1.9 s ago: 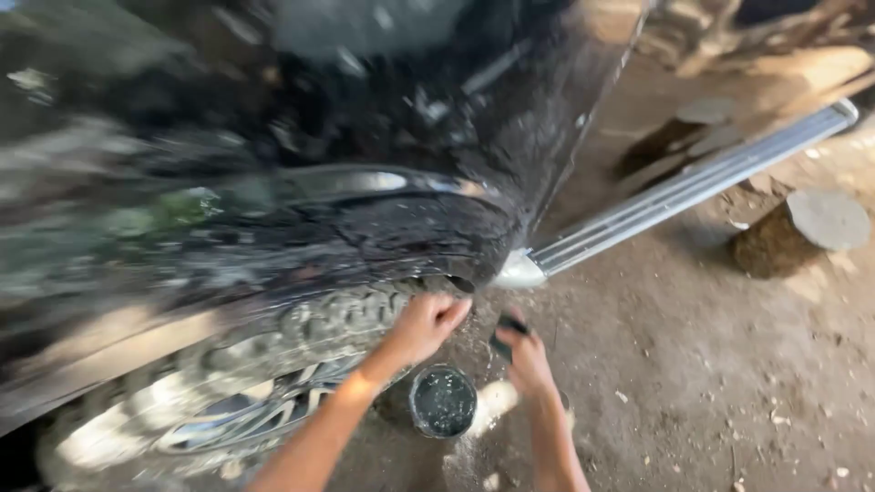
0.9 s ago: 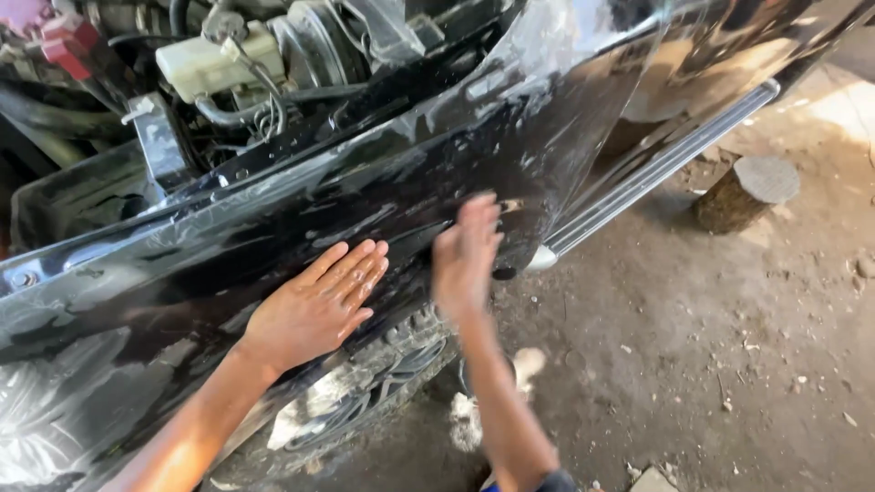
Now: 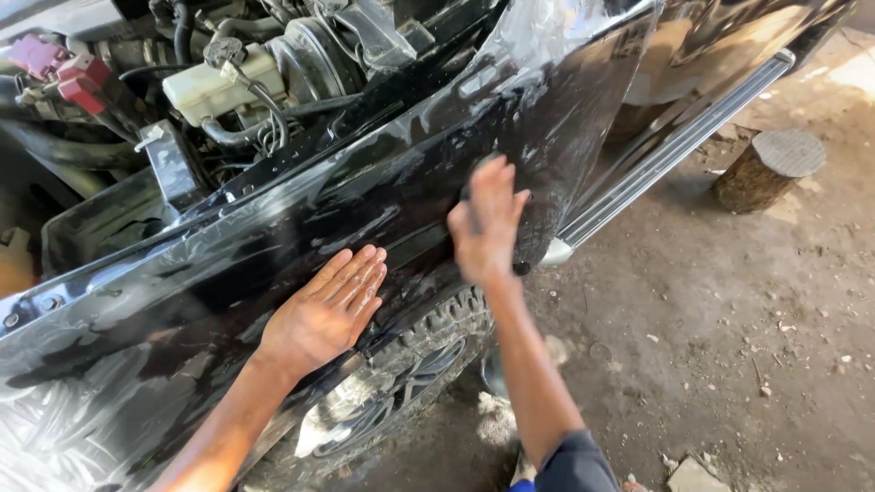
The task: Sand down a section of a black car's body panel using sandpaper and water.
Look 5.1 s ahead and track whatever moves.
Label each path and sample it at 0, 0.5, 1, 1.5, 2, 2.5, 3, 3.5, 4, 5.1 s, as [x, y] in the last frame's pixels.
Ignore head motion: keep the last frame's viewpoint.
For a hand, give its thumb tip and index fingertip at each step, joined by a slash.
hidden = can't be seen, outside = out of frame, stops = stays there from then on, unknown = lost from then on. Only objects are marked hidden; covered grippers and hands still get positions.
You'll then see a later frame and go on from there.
grey-green sandpaper: [483, 194] [454, 189] [422, 183] [446, 129] [370, 188] [437, 128] [396, 174] [359, 216] [511, 125] [422, 151]
left hand: [373, 302]/[378, 259] [374, 288]/[364, 240] [364, 280]/[346, 230] [362, 278]/[330, 224] [369, 282]/[330, 218] [370, 281]/[324, 218] [358, 270]/[329, 217] [323, 263]/[308, 212] [313, 268]/[297, 214] [315, 267]/[295, 214]
right hand: [452, 205]/[472, 163] [422, 191]/[457, 144] [420, 195]/[443, 140] [384, 170]/[420, 115] [358, 210]/[380, 147] [402, 170]/[421, 107] [417, 167]/[451, 124] [360, 233]/[362, 182] [465, 160]/[490, 115] [383, 195]/[409, 136]

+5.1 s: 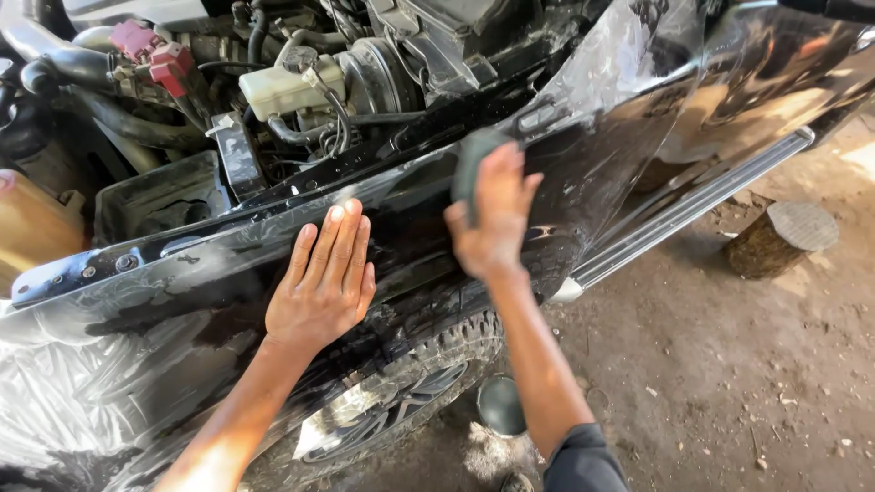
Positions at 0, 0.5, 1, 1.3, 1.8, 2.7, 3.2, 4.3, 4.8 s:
grey-green sandpaper: [481, 171] [566, 139] [438, 220] [562, 144] [539, 174] [612, 133] [673, 113] [681, 108] [629, 143]
left hand: [367, 266]/[359, 213] [366, 266]/[358, 215] [367, 263]/[361, 212] [368, 261]/[367, 217] [483, 228]/[496, 183] [548, 192]/[560, 146] stops
right hand: [436, 207]/[472, 155] [502, 170]/[552, 129] [457, 212]/[503, 170] [508, 181]/[554, 147] [541, 178]/[590, 146] [592, 156]/[636, 116] [645, 125]/[683, 99] [636, 135]/[678, 110] [619, 150]/[665, 129]

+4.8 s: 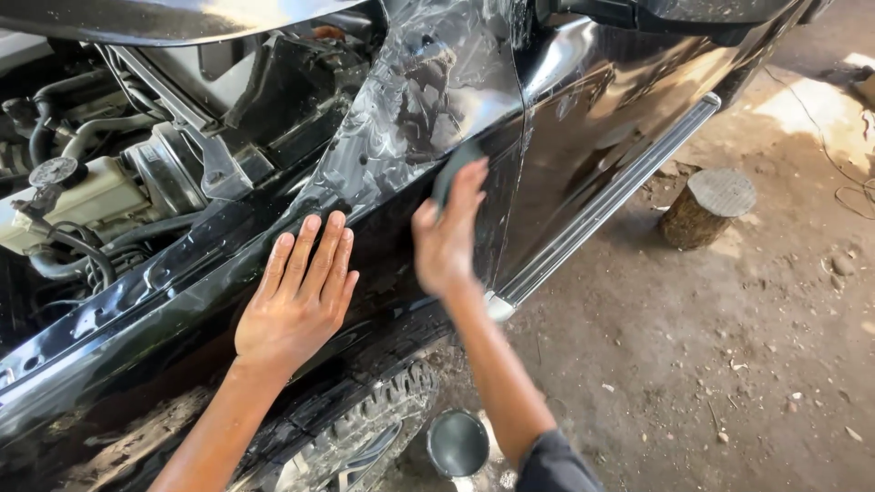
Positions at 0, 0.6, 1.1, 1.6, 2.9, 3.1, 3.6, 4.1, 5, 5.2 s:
grey-green sandpaper: [458, 175] [511, 124] [402, 198] [414, 199] [494, 151] [353, 255] [449, 181] [483, 141] [476, 235] [488, 140]
left hand: [351, 274]/[342, 224] [350, 274]/[341, 224] [337, 275]/[336, 224] [356, 285]/[326, 226] [346, 289]/[307, 236] [345, 286]/[311, 233] [342, 270]/[326, 229] [406, 248]/[393, 192] stops
right hand: [448, 186]/[494, 152] [466, 151]/[507, 116] [413, 206]/[448, 161] [396, 238]/[407, 185] [453, 185]/[474, 151] [367, 266]/[375, 211] [425, 209]/[459, 163] [458, 181]/[497, 140] [456, 234]/[490, 199] [462, 179]/[499, 140]

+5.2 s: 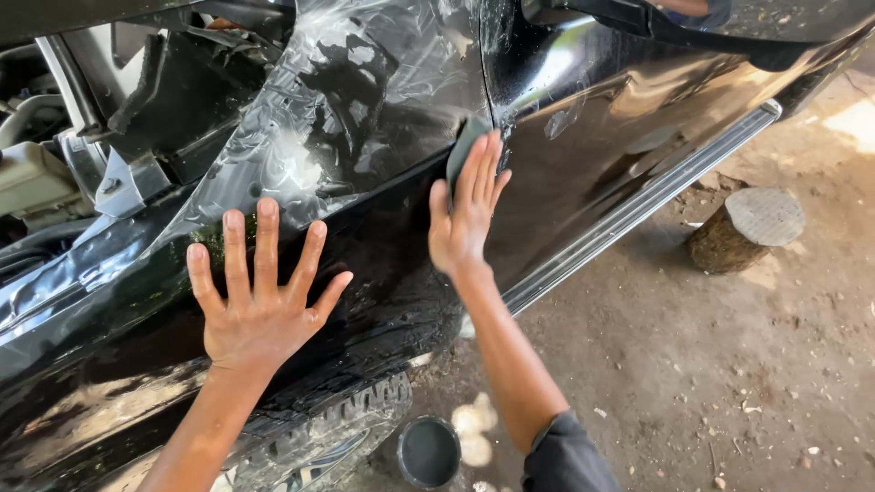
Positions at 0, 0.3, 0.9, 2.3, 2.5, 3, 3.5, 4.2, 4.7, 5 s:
grey-green sandpaper: [469, 156] [454, 229] [457, 173] [436, 160] [363, 266] [461, 182] [457, 201] [470, 175] [372, 268] [425, 192]
left hand: [341, 276]/[318, 216] [341, 275]/[319, 215] [328, 272]/[315, 217] [328, 281]/[312, 228] [329, 280]/[312, 225] [331, 289]/[323, 228] [319, 286]/[309, 233] [316, 289]/[307, 236] [322, 288]/[310, 230] [324, 286]/[306, 228]
right hand: [434, 198]/[481, 158] [426, 242]/[468, 206] [402, 231]/[444, 187] [387, 196]/[442, 153] [353, 267]/[402, 225] [418, 225]/[476, 181] [419, 242]/[467, 200] [433, 212]/[484, 171] [373, 253]/[429, 212] [391, 233]/[436, 193]

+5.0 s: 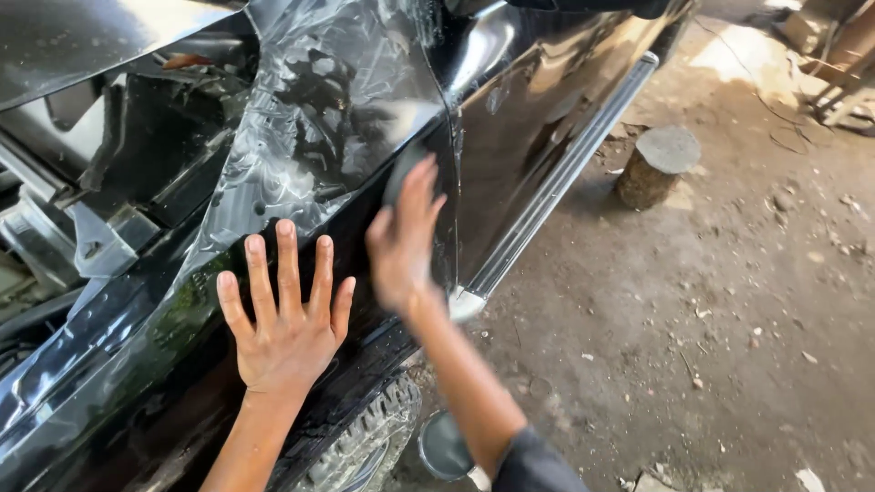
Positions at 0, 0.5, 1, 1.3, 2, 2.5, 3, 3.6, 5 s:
grey-green sandpaper: [406, 180] [371, 247] [439, 169] [460, 288] [380, 209] [298, 250] [238, 354] [301, 242] [195, 428]
left hand: [345, 281]/[321, 230] [343, 282]/[319, 234] [356, 299]/[329, 273] [483, 308]/[428, 282] [386, 202]/[332, 199] [324, 218]/[261, 261] [267, 270]/[219, 353] [312, 221]/[245, 255] [246, 355]/[160, 450]
right hand: [385, 224]/[416, 179] [368, 253]/[401, 201] [427, 213]/[443, 159] [459, 261]/[447, 265] [329, 55]/[324, 40] [332, 112]/[292, 62] [311, 128]/[275, 77] [311, 119]/[270, 65] [268, 91]/[262, 47]

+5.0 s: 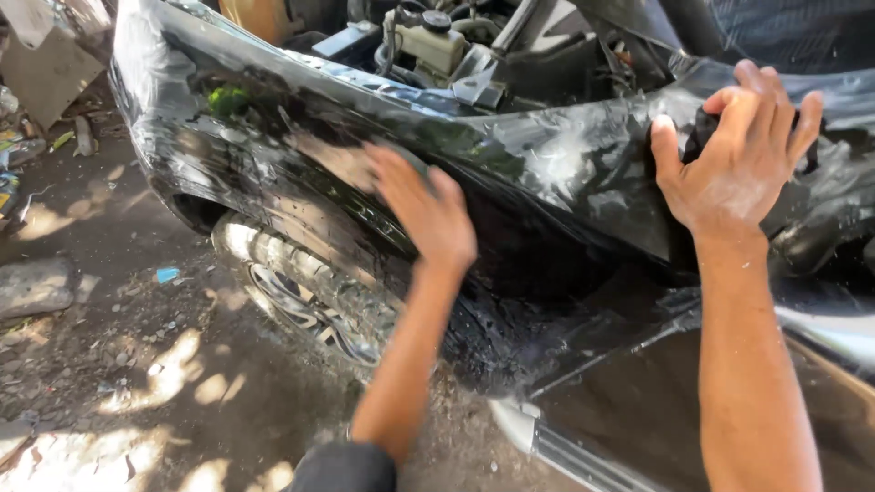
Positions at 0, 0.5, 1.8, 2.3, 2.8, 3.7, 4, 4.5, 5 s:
grey-green sandpaper: [409, 171] [410, 212] [292, 98] [368, 128] [436, 155] [309, 140] [361, 184] [301, 147] [466, 196]
left hand: [455, 187]/[397, 159] [424, 204]/[373, 182] [358, 123]/[302, 88] [380, 105]/[334, 76] [438, 158]/[393, 112] [362, 156]/[319, 135] [376, 184]/[335, 160] [352, 160]/[309, 135] [481, 194]/[431, 152]

